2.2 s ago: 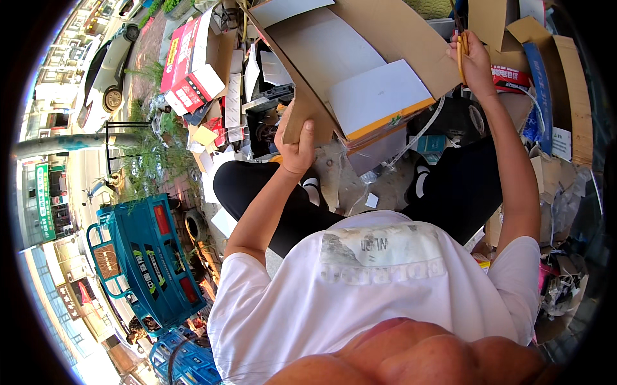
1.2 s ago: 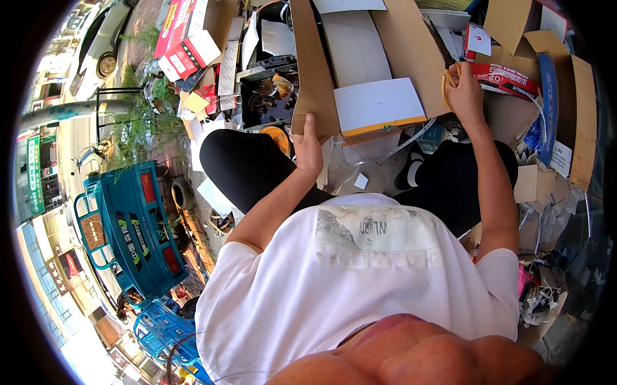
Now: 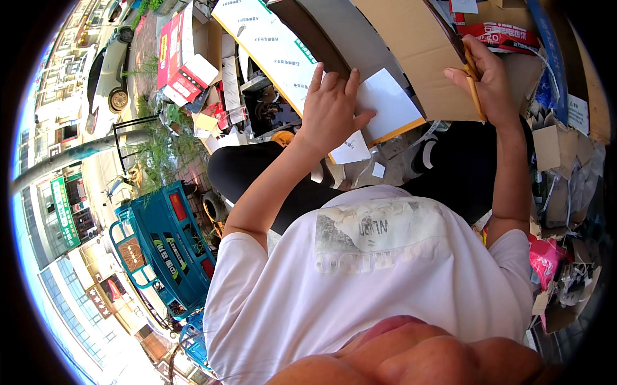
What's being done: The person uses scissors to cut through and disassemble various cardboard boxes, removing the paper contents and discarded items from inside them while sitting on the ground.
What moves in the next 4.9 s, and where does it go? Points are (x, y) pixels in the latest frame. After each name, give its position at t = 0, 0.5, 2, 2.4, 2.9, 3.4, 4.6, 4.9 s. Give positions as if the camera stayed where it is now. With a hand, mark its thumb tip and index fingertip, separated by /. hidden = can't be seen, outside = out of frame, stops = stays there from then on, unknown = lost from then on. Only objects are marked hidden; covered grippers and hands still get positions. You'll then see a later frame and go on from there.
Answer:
yellow-handled scissors: (469, 67) (441, 49) (427, 38) (417, 42) (412, 43) (415, 44) (407, 39) (404, 38)
red and white cardboard box with yellow trim: (352, 63) (343, 54) (357, 61) (347, 47) (344, 46) (337, 45) (338, 49) (342, 45)
white cardboard sheet: (352, 34) (348, 28) (363, 56) (357, 53) (358, 44) (359, 34) (350, 27) (348, 28)
left hand: (371, 110)/(356, 71) (370, 90)/(357, 71) (351, 87)/(336, 58) (343, 48)/(332, 24) (314, 34)/(317, 20) (295, 27)/(312, 5) (293, 31)/(287, 21) (349, 89)/(351, 71)
right hand: (447, 69)/(448, 44) (429, 50)/(438, 37) (422, 46)/(430, 42) (415, 53)/(422, 46) (413, 56)/(422, 51) (418, 60)/(427, 52) (406, 47)/(412, 42) (404, 41)/(410, 38)

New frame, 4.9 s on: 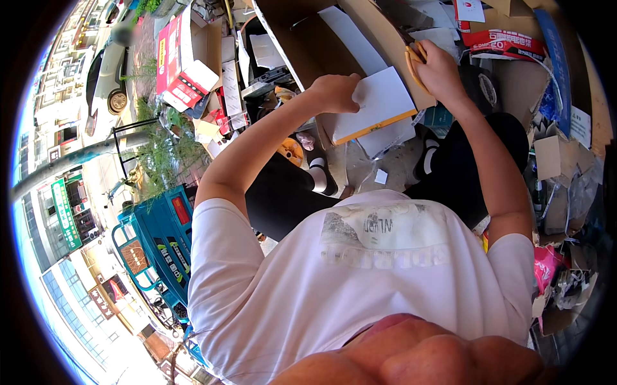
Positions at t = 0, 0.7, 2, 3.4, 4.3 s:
yellow-handled scissors: (411, 52) (412, 52) (428, 39) (110, 73) outside
red and white cardboard box with yellow trim: (347, 58) (346, 58) (352, 61) (146, 95) (166, 116)
white cardboard sheet: (353, 40) (361, 59) (339, 68) stops
left hand: (354, 103)/(355, 84) (362, 115)/(336, 84) (314, 150)/(320, 115) (157, 123)/(108, 123) (247, 91)/(243, 79)
right hand: (410, 56)/(416, 52) (411, 55)/(415, 51) (416, 54)/(418, 47) (71, 68)/(73, 60) (396, 12)/(400, 12)

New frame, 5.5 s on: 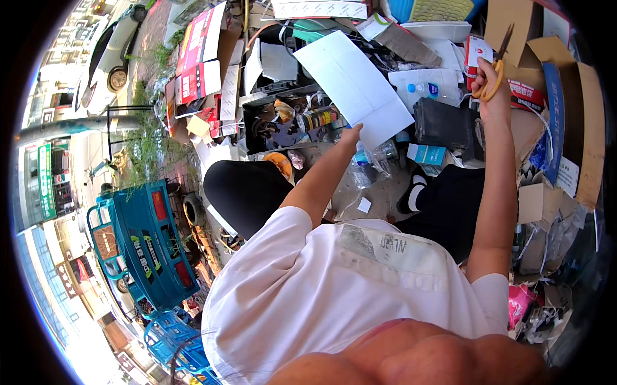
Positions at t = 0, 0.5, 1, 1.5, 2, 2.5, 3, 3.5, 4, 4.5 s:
yellow-handled scissors: (497, 65) (492, 64) (467, 58) (463, 59) (466, 63) (468, 56) (575, 113) (599, 160) hidden (549, 55)
white cardboard sheet: (353, 89) (311, 52) (178, 172) (199, 190) (220, 220) hidden hidden hidden hidden hidden
blue cardboard battery box: (569, 130) (569, 130) (569, 130) (569, 130) (569, 130) (569, 130) (569, 130) (573, 140) (590, 137) (468, 56)
left hand: (365, 122)/(362, 127) (310, 71)/(317, 68) (187, 187)/(189, 180) (225, 208)/(222, 208) (246, 235)/(232, 231) (207, 125)/(197, 116) (235, 89)/(236, 81) (237, 88)/(238, 81) (239, 88)/(241, 80) (248, 89)/(248, 82)
right hand: (485, 62)/(486, 68) (476, 55)/(481, 63) (454, 41)/(458, 50) (448, 45)/(454, 52) (450, 46)/(455, 55) (452, 49)/(455, 60) (575, 115)/(582, 122) (597, 161)/(603, 167) unknown

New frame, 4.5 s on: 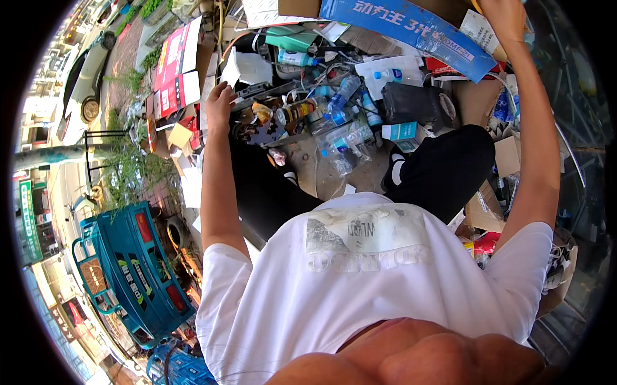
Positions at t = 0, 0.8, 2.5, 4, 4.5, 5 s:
yellow-handled scissors: (477, 6) (372, 93) (358, 87) (425, 70) (438, 47) (481, 46)
blue cardboard battery box: (415, 24) (339, 69) (355, 93) (358, 89) (357, 76) (417, 14)
left hand: (228, 88)/(227, 84) (261, 81)/(257, 78) (312, 122)/(307, 81) (310, 120)/(311, 96) (297, 99)/(300, 99) (322, 126)/(313, 105)
right hand: outside (376, 99)/(379, 89) (353, 83)/(361, 102) (416, 70)/(430, 76) (423, 55)/(427, 54) (462, 31)/(465, 32)

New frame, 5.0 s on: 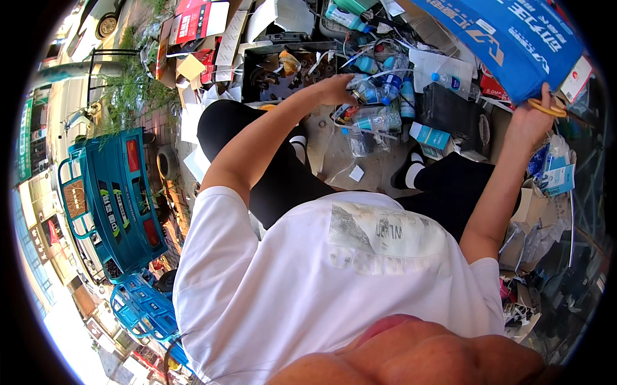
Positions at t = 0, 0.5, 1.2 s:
yellow-handled scissors: (553, 110) (442, 103) (393, 132)
blue cardboard battery box: (506, 38) (433, 63) (403, 58)
left hand: (356, 102)/(353, 75) (372, 61)/(364, 41) (378, 72)/(380, 52)
right hand: (544, 85)/(545, 86) (424, 97)/(430, 99) (381, 135)/(386, 149)

